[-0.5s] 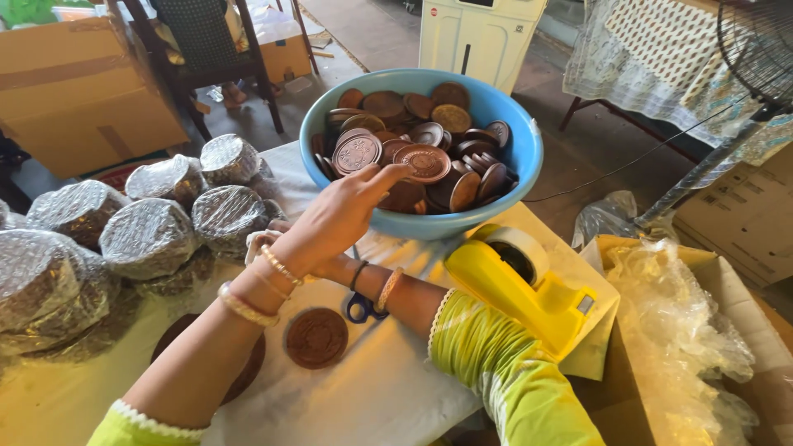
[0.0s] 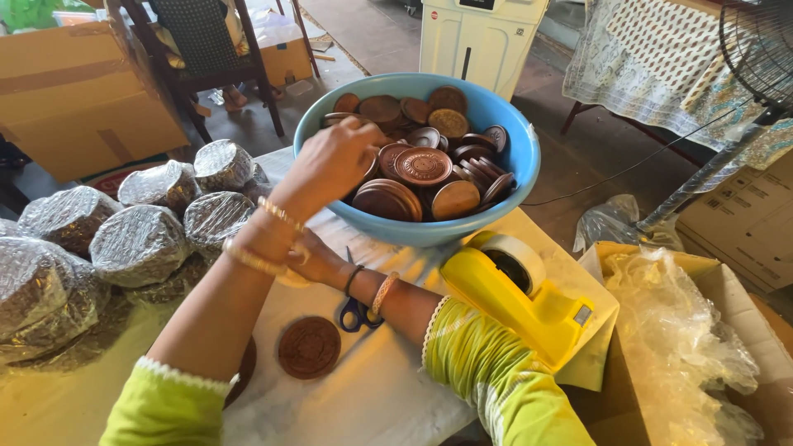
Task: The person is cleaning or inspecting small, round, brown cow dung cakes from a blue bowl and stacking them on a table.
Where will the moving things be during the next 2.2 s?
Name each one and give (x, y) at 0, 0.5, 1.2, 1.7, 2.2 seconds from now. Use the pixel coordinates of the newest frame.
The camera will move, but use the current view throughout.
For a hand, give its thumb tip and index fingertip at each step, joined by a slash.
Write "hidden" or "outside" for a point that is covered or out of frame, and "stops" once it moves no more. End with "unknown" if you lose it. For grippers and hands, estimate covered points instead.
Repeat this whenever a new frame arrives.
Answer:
reddish-brown patterned disc: (423, 165) (453, 174) (460, 177) stops
round brown disc: (393, 159) (417, 152) (442, 146) stops
small whitish cloth: (253, 255) (251, 255) (243, 260) (244, 268) (234, 263)
left hand: (376, 162)/(375, 151) (450, 163)/(448, 153) (406, 196)/(414, 153) (432, 136)/(425, 123) (388, 170)/(385, 146)
right hand: (275, 254)/(267, 225) (284, 274)/(275, 247) (341, 277)/(333, 250) (300, 289)/(293, 264) (269, 282)/(264, 261)

